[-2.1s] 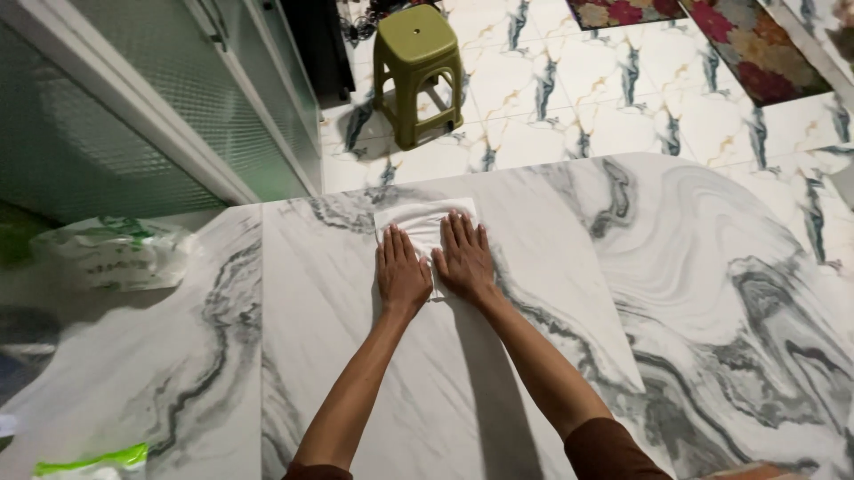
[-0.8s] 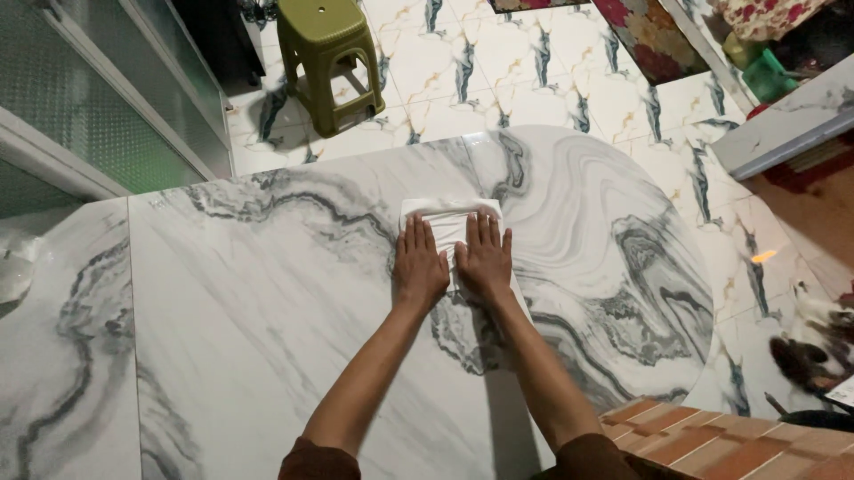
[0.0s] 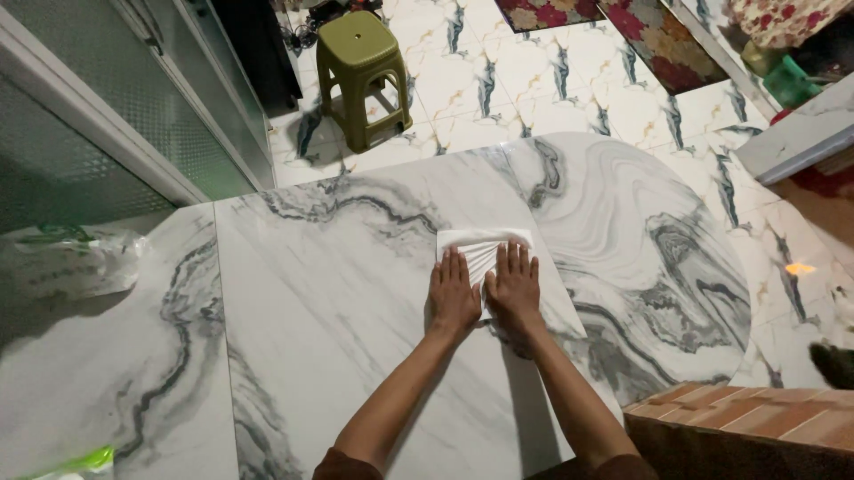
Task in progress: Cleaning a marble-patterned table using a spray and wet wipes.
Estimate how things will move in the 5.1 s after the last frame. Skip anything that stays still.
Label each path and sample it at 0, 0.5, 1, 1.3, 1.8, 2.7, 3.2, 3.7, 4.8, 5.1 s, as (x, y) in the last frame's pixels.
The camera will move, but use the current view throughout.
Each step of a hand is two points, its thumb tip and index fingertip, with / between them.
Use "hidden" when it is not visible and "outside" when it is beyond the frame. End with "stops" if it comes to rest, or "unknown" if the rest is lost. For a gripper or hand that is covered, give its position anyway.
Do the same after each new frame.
white wet wipe: (483, 271) (412, 279) (334, 294) (283, 304) (203, 326) (166, 380) (188, 385) (248, 365) (417, 316) (461, 307)
left hand: (479, 283)/(458, 252) (405, 292)/(383, 262) (328, 307)/(303, 277) (277, 319)/(250, 289) (202, 347)/(168, 320) (169, 400)/(124, 379) (195, 404)/(153, 383) (248, 384)/(209, 362) (415, 331)/(384, 305) (458, 320)/(428, 292)
right hand: (488, 274)/(504, 244) (419, 279)/(433, 248) (343, 293)/(357, 259) (291, 304)/(304, 266) (208, 331)/(217, 288) (175, 386)/(176, 340) (194, 399)/(194, 351) (254, 374)/(256, 328) (424, 325)/(435, 285) (467, 314)/(479, 275)

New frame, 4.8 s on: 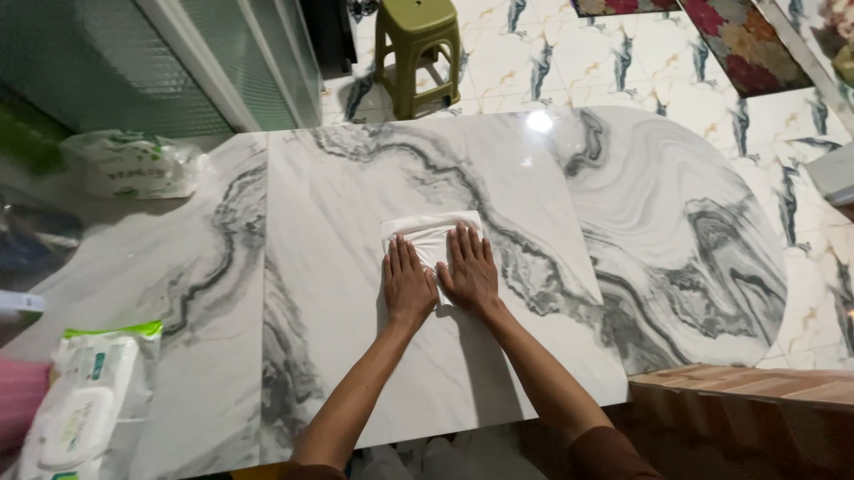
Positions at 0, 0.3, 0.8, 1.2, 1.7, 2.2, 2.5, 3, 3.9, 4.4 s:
white wet wipe: (434, 255) (476, 252) (530, 255) (553, 259) (565, 267) (568, 273) (542, 276) (466, 282) (314, 289) (250, 295)
left hand: (430, 268)/(404, 241) (471, 264)/(446, 235) (526, 267)/(504, 235) (551, 271)/(530, 239) (563, 278)/(542, 246) (566, 288)/(546, 253) (540, 291)/(520, 255) (461, 297)/(439, 263) (310, 306)/(283, 276) (247, 309)/(218, 283)
right hand: (439, 263)/(454, 229) (480, 259)/(496, 225) (533, 259)/(554, 228) (555, 263)/(578, 234) (567, 270)/(592, 241) (568, 276)/(595, 250) (544, 279)/(570, 252) (469, 285)/(492, 253) (320, 292)/(338, 254) (253, 298)/(269, 259)

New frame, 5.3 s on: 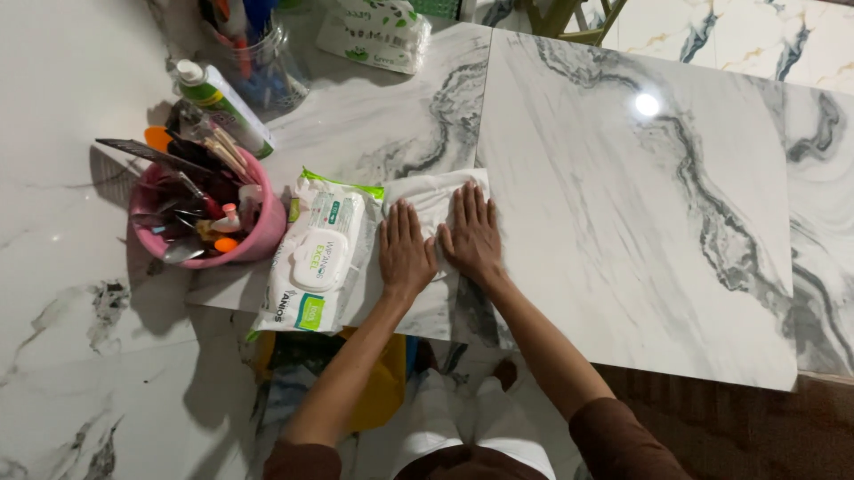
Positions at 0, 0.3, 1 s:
white wet wipe: (436, 219) (425, 229) (479, 248)
left hand: (432, 237)/(407, 204) (420, 247)/(395, 213) (473, 265)/(451, 229)
right hand: (442, 225)/(463, 189) (431, 238)/(451, 199) (485, 260)/(507, 221)

